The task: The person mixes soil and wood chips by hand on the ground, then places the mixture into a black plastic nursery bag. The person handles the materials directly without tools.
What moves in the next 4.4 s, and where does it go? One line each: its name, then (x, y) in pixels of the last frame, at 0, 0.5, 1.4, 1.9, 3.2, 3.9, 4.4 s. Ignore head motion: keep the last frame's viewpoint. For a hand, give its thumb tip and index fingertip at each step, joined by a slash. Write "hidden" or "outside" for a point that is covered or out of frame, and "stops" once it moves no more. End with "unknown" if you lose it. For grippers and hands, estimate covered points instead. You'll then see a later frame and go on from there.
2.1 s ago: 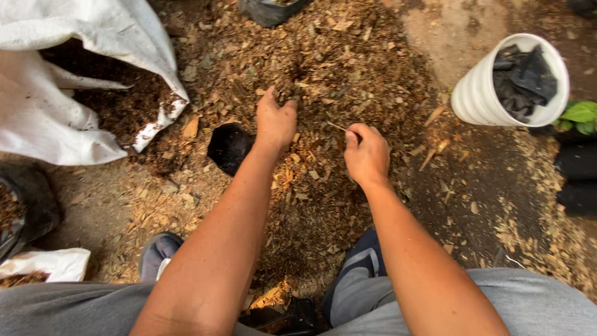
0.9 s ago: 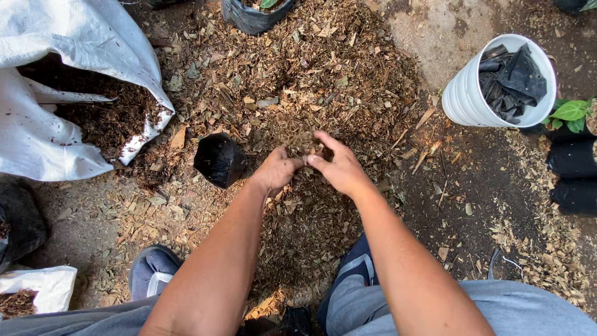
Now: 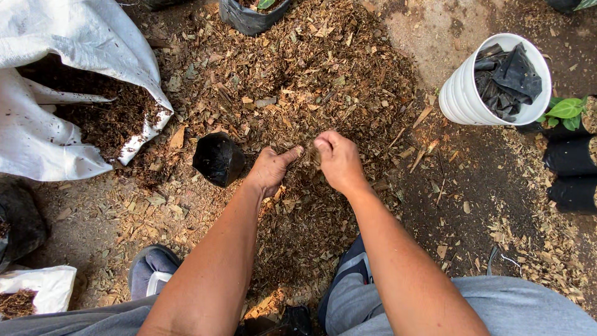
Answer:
soil and wood chip mixture: (308, 151) (299, 151) (305, 157) (303, 153) (313, 132) (314, 148) (313, 170)
left hand: (301, 145)/(290, 155) (296, 144)/(284, 152) (293, 170)/(277, 147) (302, 163)/(297, 146) (305, 144)/(306, 126) (300, 143)/(302, 140) (313, 189)/(289, 158)
right hand: (317, 145)/(317, 146) (390, 144)/(379, 151) (319, 182)/(339, 163) (324, 156)/(322, 150) (329, 134)/(324, 123) (370, 138)/(364, 139) (330, 180)/(333, 178)

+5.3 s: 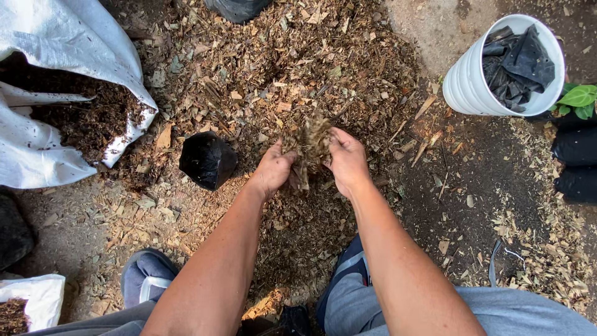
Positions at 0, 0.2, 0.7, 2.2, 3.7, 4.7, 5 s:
soil and wood chip mixture: (311, 145) (302, 142) (313, 116) (303, 160) (305, 156) (314, 133) (300, 160)
left hand: (296, 150)/(284, 136) (301, 143)/(291, 137) (310, 121)/(304, 130) (289, 162)/(281, 130) (295, 171)/(292, 150) (320, 138)/(315, 124) (283, 169)/(269, 158)
right hand: (325, 136)/(318, 123) (307, 162)/(309, 142) (324, 126)/(323, 121) (320, 172)/(320, 167) (314, 170)/(333, 161) (325, 130)/(321, 132) (310, 177)/(321, 165)

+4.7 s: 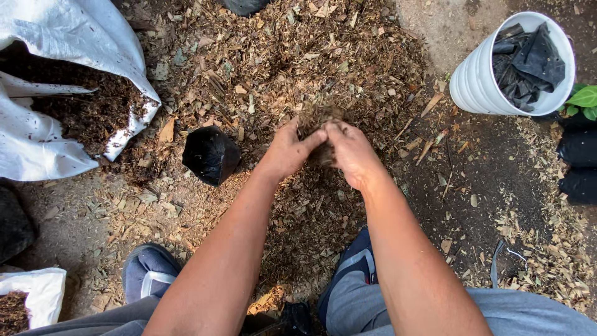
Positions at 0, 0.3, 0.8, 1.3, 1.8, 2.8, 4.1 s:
soil and wood chip mixture: (319, 129) (303, 157) (312, 130) (307, 134) (312, 137) (307, 128) (309, 142)
left hand: (324, 134)/(320, 120) (286, 165)/(272, 154) (300, 138)/(277, 126) (276, 145)/(273, 136) (297, 148)/(293, 134) (298, 145)/(296, 140) (297, 143)/(289, 148)
right hand: (330, 126)/(326, 128) (313, 174)/(324, 161) (332, 145)/(348, 141) (328, 155)/(335, 162) (331, 140)/(337, 135) (328, 136)/(330, 132) (365, 138)/(373, 118)

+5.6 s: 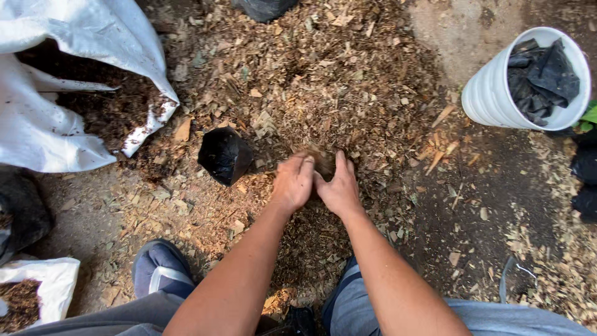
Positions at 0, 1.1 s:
soil and wood chip mixture: (320, 161) (238, 144)
left hand: (310, 157)/(307, 154) (218, 151)/(212, 152)
right hand: (319, 172)/(338, 152) (231, 134)/(235, 120)

